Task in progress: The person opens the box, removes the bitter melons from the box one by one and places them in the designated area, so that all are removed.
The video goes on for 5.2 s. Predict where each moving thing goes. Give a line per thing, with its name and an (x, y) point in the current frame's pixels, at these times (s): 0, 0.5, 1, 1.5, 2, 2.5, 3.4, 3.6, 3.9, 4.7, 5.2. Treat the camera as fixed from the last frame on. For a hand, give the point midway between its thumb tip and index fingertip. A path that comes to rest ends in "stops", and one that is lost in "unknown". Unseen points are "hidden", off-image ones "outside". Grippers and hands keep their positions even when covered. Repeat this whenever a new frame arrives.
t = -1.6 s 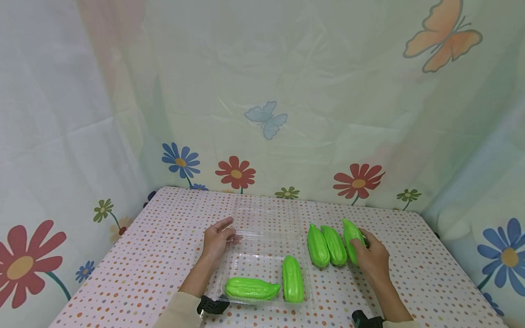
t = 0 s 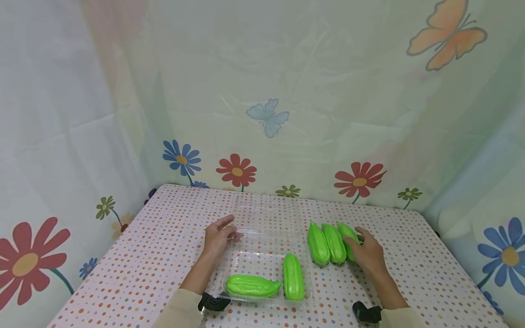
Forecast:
green bitter melon: (294, 277) (294, 277) (294, 277) (294, 277) (294, 277) (294, 277) (294, 277) (294, 277) (294, 277) (290, 277) (281, 274)
right hand: (364, 231) (368, 232) (367, 227) (353, 224) (338, 224) (326, 225) (310, 234) (304, 240) (301, 245) (293, 256) (289, 266)

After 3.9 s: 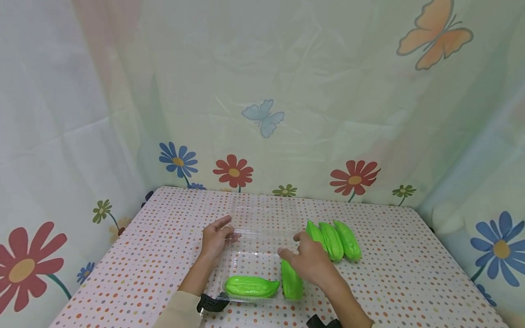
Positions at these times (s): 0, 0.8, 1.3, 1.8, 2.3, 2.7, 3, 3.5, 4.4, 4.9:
green bitter melon: (291, 278) (288, 276) (279, 273) (276, 270) (274, 270) (273, 266) (271, 264) (271, 262) (275, 250) (282, 246)
right hand: (298, 244) (291, 255) (286, 265) (286, 269) (284, 273) (284, 264) (281, 261) (278, 257) (283, 245) (290, 242)

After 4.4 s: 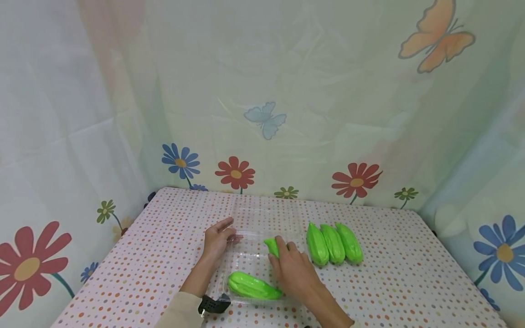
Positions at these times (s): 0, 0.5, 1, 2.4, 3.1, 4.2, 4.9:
green bitter melon: (276, 251) (284, 248) (291, 238) (316, 230) (327, 228) (344, 223) (354, 223)
right hand: (284, 247) (291, 243) (301, 234) (326, 225) (337, 225) (355, 219) (365, 219)

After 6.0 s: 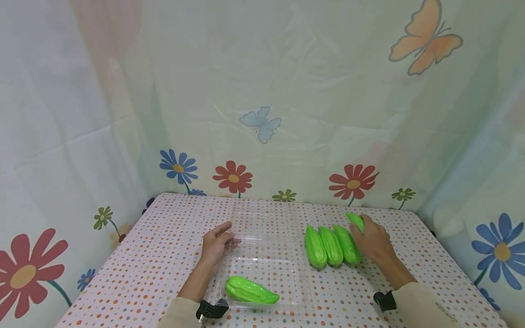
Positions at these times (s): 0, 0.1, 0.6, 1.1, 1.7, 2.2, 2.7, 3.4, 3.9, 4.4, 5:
green bitter melon: (360, 225) (360, 225) (362, 227) (360, 231) (359, 232) (360, 234) (360, 233) (361, 233) (364, 241) stops
right hand: (369, 220) (370, 221) (371, 223) (371, 227) (370, 228) (371, 230) (373, 230) (375, 230) (375, 222) (342, 217) (310, 218)

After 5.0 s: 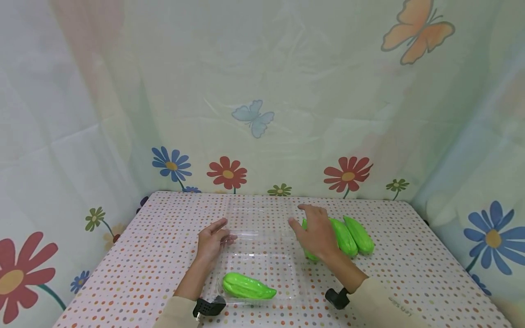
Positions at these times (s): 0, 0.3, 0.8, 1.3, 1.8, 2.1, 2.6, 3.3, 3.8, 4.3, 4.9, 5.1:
green bitter melon: (248, 287) (248, 287) (248, 287) (248, 287) (247, 288) (244, 286) (243, 286) (247, 276) (253, 272) (257, 276) (264, 285) (264, 288)
right hand: (306, 212) (291, 220) (271, 239) (255, 257) (240, 274) (238, 282) (237, 281) (245, 262) (254, 254) (264, 258) (265, 281) (265, 290)

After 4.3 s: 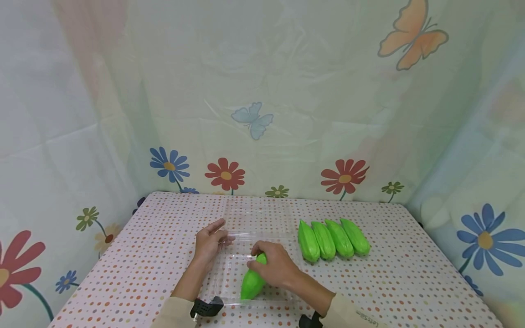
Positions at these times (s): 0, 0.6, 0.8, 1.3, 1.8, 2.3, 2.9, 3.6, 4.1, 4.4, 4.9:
green bitter melon: (254, 277) (261, 286) (261, 289) (259, 289) (261, 270) (273, 254) (289, 240) (319, 223) (337, 218) (347, 216) (360, 216)
right hand: (261, 259) (262, 282) (262, 291) (263, 290) (265, 275) (276, 252) (293, 238) (326, 217) (346, 212) (358, 211) (370, 212)

